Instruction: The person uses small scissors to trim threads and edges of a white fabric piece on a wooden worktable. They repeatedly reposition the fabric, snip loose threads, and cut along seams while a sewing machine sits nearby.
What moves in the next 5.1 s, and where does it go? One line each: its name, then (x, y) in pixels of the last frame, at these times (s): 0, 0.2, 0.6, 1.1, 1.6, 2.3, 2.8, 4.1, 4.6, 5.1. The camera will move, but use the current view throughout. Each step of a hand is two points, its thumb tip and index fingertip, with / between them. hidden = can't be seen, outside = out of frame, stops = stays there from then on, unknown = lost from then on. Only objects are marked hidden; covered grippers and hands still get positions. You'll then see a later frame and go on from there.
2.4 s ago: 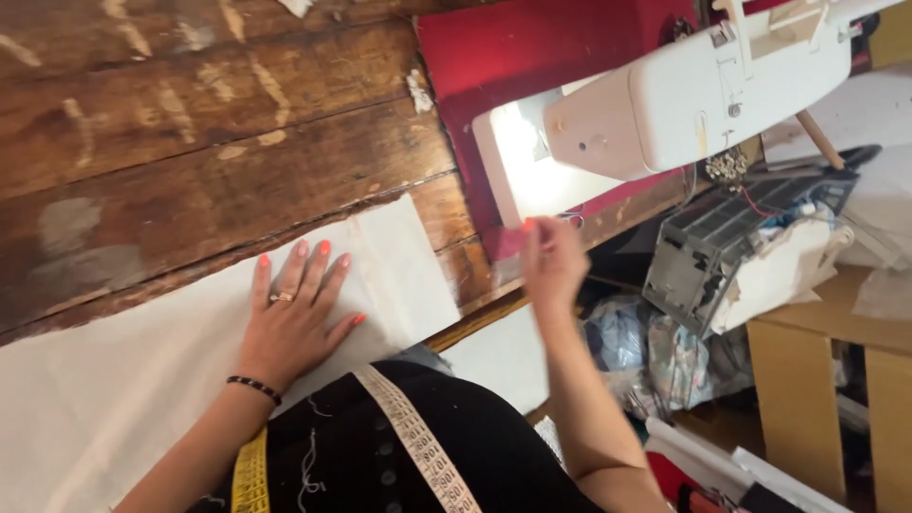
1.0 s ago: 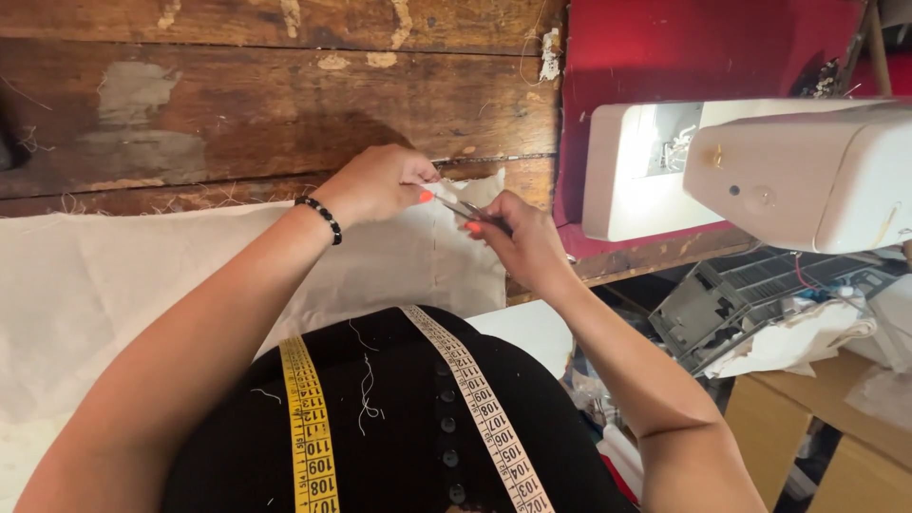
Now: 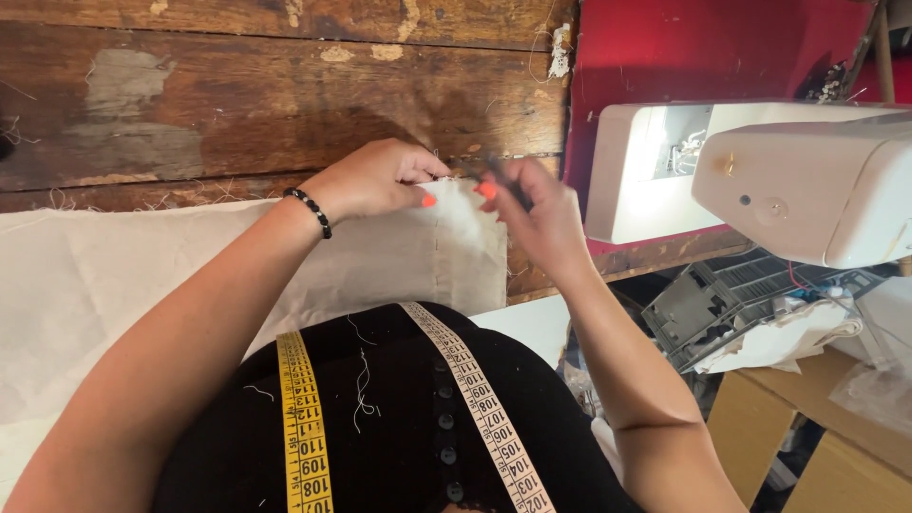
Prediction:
white fabric with lace trim: (200, 271) (199, 269) (205, 269) (210, 274) (242, 294) (236, 310) (214, 318) stops
small metal scissors: (510, 188) (496, 233) (488, 229) (498, 241) (509, 241) (498, 311) (483, 311) (503, 247) (467, 308) (478, 331)
left hand: (429, 203)/(446, 179) (443, 198)/(443, 181) (444, 192)/(445, 177) (445, 190)/(447, 174) (436, 259)/(425, 247) (437, 288)/(390, 294) (422, 316)/(373, 292) (430, 319)/(402, 288) (410, 301)/(393, 297) (421, 301)/(385, 323)
right hand: (482, 191)/(485, 186) (478, 237)/(479, 226) (465, 231)/(468, 223) (476, 246)/(479, 238) (499, 248)/(498, 219) (489, 321)/(482, 308) (449, 305)/(460, 295) (481, 247)/(489, 245) (429, 313)/(436, 298) (453, 338)/(471, 346)

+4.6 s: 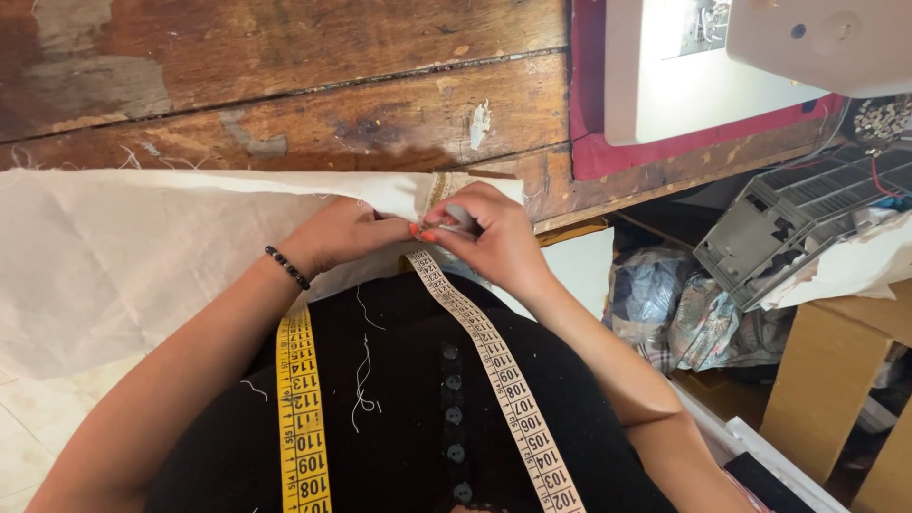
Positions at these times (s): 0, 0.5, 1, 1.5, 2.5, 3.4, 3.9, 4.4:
small metal scissors: (465, 222) (479, 245) (456, 220) (484, 237) (494, 237) (455, 222) (459, 188) (478, 162)
left hand: (410, 230)/(396, 234) (416, 223)/(382, 253) (413, 224)/(378, 255) (413, 223)/(376, 252) (410, 221)/(391, 250) (414, 218)/(376, 250) (414, 219)/(415, 241) (438, 181)/(427, 140)
right hand: (423, 232)/(429, 215) (451, 255)/(473, 264) (423, 226)/(435, 214) (452, 245)/(468, 246) (456, 250)/(464, 240) (419, 214)/(420, 212) (436, 197)/(433, 187) (446, 161)/(453, 169)

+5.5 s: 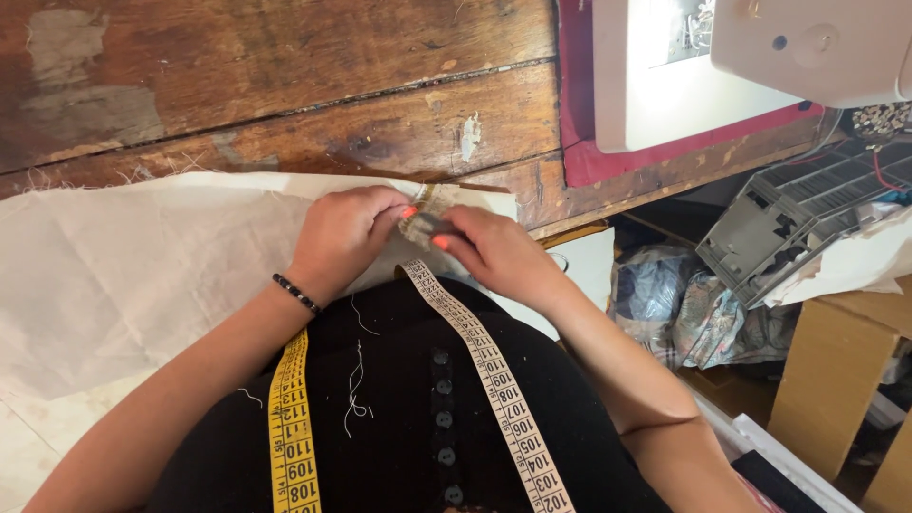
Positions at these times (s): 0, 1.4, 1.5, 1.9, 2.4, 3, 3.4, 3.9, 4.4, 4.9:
white fabric with lace trim: (200, 256) (204, 256) (196, 257) (187, 259) (198, 265) (202, 254) (226, 255) (234, 253) stops
small metal scissors: (453, 232) (448, 229) (459, 228) (453, 252) (464, 250) (518, 208) (525, 127) (480, 193) (488, 189) (478, 163)
left hand: (408, 209)/(408, 211) (368, 182)/(376, 183) (312, 161)/(330, 200) (402, 216)/(398, 237) (421, 217)/(409, 255) (414, 207)/(415, 199) (427, 211)/(421, 162) (454, 212)/(421, 119) (449, 216)/(418, 120) (448, 217)/(417, 120)
right hand: (437, 239)/(438, 224) (431, 243)/(442, 227) (420, 265)/(455, 213) (430, 246)/(427, 233) (429, 242)/(438, 242) (493, 202)/(492, 188) (495, 125)/(524, 107) (468, 197)/(472, 194) (459, 197)/(475, 190) (449, 173)/(458, 168)

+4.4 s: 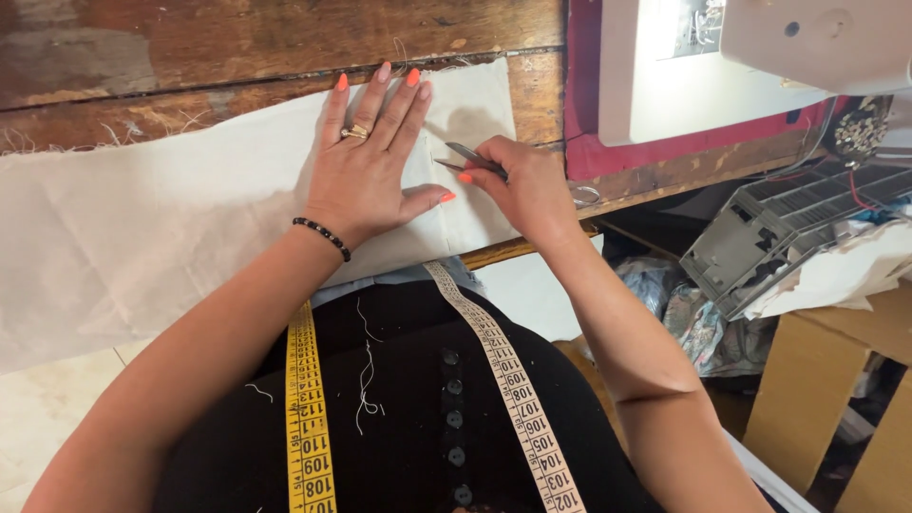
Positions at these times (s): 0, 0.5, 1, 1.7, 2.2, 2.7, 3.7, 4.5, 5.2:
white fabric with lace trim: (221, 214) (221, 214) (221, 214) (221, 214) (234, 229) (133, 106) (155, 110) stops
small metal scissors: (492, 168) (484, 139) (497, 206) (590, 146) (526, 132) outside (446, 129) (444, 105) (430, 103)
left hand: (452, 192)/(427, 88) (451, 193)/(425, 89) (451, 236)/(443, 98) (448, 236)/(442, 96) (20, 246)/outside outside (421, 169)/(380, 49) (418, 176)/(376, 37) (412, 168)/(373, 31)
right hand: (462, 175)/(478, 169) (455, 147)/(463, 143) (473, 214)/(482, 208) (555, 146)/(561, 153) (483, 139)/(524, 155) outside (438, 135)/(441, 124) (424, 102)/(428, 102) (416, 103)/(423, 106)

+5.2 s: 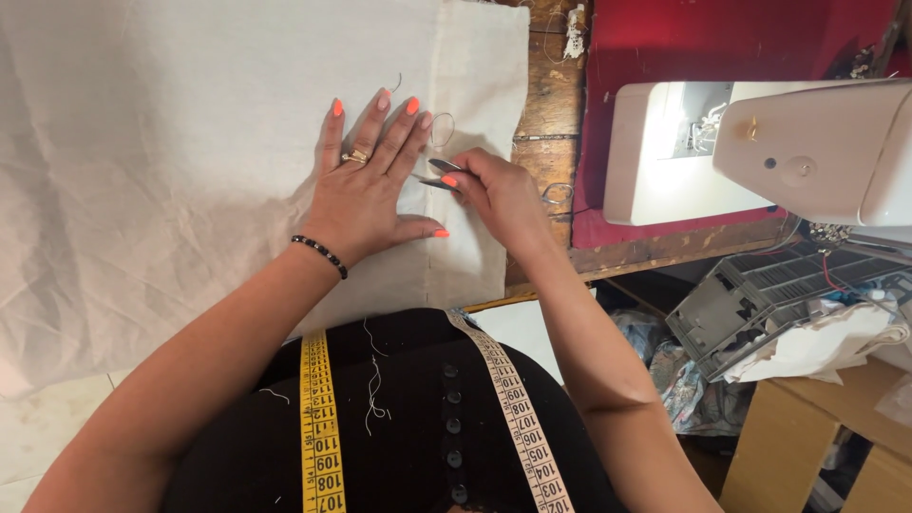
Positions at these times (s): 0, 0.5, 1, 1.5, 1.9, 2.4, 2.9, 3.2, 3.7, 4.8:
small metal scissors: (465, 177) (528, 183) (547, 182) (547, 182) (547, 182) (547, 182) (547, 182) (547, 182) (541, 174) (504, 199)
left hand: (445, 233)/(427, 118) (443, 237)/(424, 117) (443, 218)/(424, 91) (428, 231)/(427, 90) (437, 234)/(436, 98) (436, 229)/(437, 90) (436, 226)/(442, 95) (435, 230)/(440, 92) (447, 261)/(421, 139) (404, 91)/(381, 124)
right hand: (453, 177)/(457, 178) (524, 118)/(519, 124) (459, 149)/(470, 116) (479, 154)/(469, 152) (434, 112)/(431, 121) (428, 168)/(440, 125) (430, 132)/(435, 138) (440, 148)/(441, 158) (544, 197)/(544, 158) (500, 190)/(491, 176)

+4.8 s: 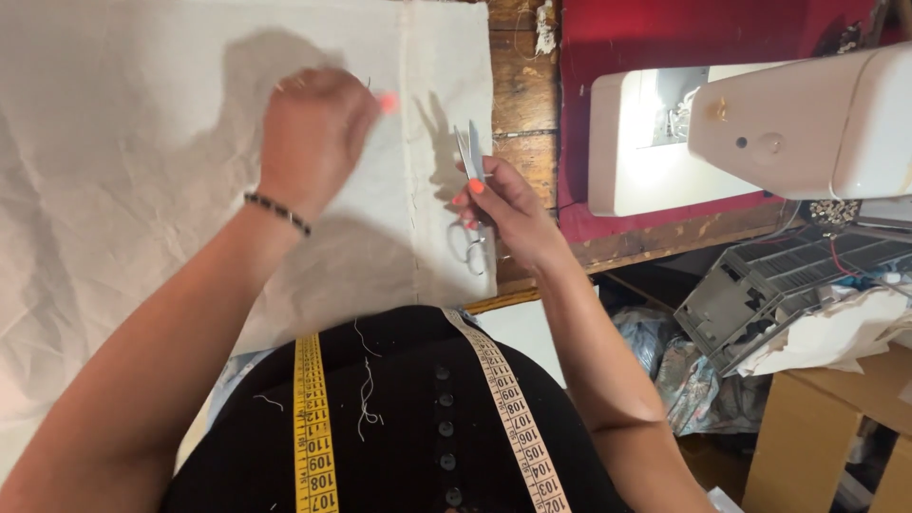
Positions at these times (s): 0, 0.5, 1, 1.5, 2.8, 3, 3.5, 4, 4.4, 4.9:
white fabric with lace trim: (228, 171) (228, 171) (228, 171) (228, 171) (249, 203) (248, 197) (269, 201) stops
small metal scissors: (475, 192) (458, 215) (470, 164) (465, 270) (557, 203) (485, 256) (477, 221) (479, 215) (470, 212) (664, 188)
left hand: (371, 95)/(352, 128) (431, 264)/(407, 148) (431, 268)/(408, 147) (429, 313)/(402, 203) (428, 301)/(409, 194) (424, 247)/(415, 162) (457, 205)/(444, 119) (455, 251)/(438, 155) (455, 257)/(438, 157) (456, 255)/(431, 153)
right hand: (473, 185)/(464, 173) (452, 221)/(460, 217) (474, 171)/(474, 182) (460, 275)/(466, 265) (559, 212)/(558, 214) (483, 255)/(483, 262) (481, 219)/(480, 229) (475, 215)/(483, 217) (467, 210)/(471, 209) (679, 182)/(656, 176)

